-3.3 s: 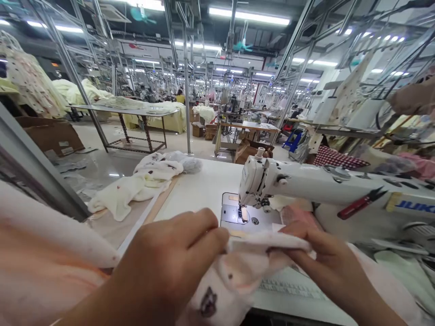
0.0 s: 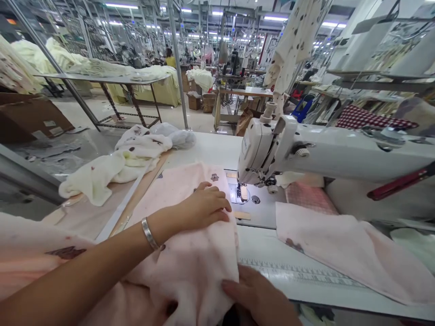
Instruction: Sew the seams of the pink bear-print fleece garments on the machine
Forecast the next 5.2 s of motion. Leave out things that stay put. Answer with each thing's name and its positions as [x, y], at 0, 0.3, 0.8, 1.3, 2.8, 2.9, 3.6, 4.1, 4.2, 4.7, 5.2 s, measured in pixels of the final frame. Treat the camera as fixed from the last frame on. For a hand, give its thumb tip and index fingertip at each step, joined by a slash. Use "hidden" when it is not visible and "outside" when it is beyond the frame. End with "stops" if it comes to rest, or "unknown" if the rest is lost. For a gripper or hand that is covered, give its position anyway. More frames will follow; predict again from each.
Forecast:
pink bear-print fleece garment: [190, 254] [194, 253] [187, 225] [203, 227] [191, 204] [190, 202] [199, 221] [198, 204] [184, 189] [192, 221] [163, 213]
left hand: [229, 217]/[228, 215] [230, 207]/[225, 211] [229, 223]/[235, 212] [232, 199]/[233, 201] [237, 207]/[241, 198] [237, 206]/[241, 198] [232, 202]/[235, 204] [230, 180]/[229, 169] [230, 197]/[232, 185] [195, 227]/[206, 201] [226, 219]/[227, 217]
right hand: [237, 297]/[223, 289] [245, 269]/[235, 277] [244, 255]/[235, 258] [242, 244]/[235, 250] [246, 232]/[237, 236] [246, 230]/[236, 235] [247, 234]/[238, 232] [242, 204]/[234, 201] [218, 214]/[213, 210] [188, 185]/[182, 175] [252, 207]/[246, 205]

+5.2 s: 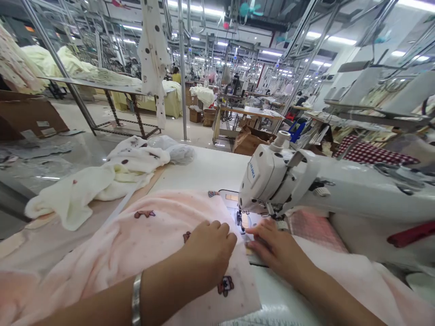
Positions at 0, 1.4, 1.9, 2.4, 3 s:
pink bear-print fleece garment: [150, 244] [171, 219] [176, 211] [175, 263] [175, 246]
left hand: [225, 255]/[226, 251] [233, 246]/[241, 231] [227, 226]/[233, 226] unknown

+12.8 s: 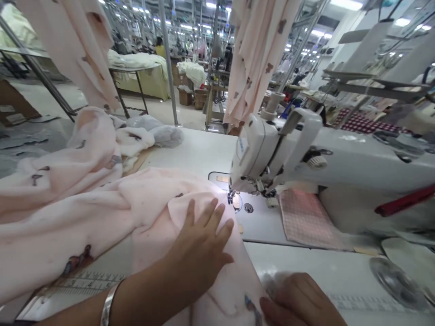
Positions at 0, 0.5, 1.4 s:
pink bear-print fleece garment: [153, 226] [179, 227] [168, 231]
left hand: [237, 258]/[234, 232] [219, 207]/[226, 189] [216, 191]/[214, 190]

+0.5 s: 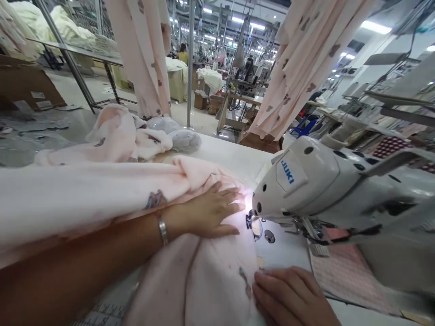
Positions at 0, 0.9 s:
pink bear-print fleece garment: [190, 249] [178, 253]
left hand: [239, 232]/[246, 209] [236, 213]/[234, 211]

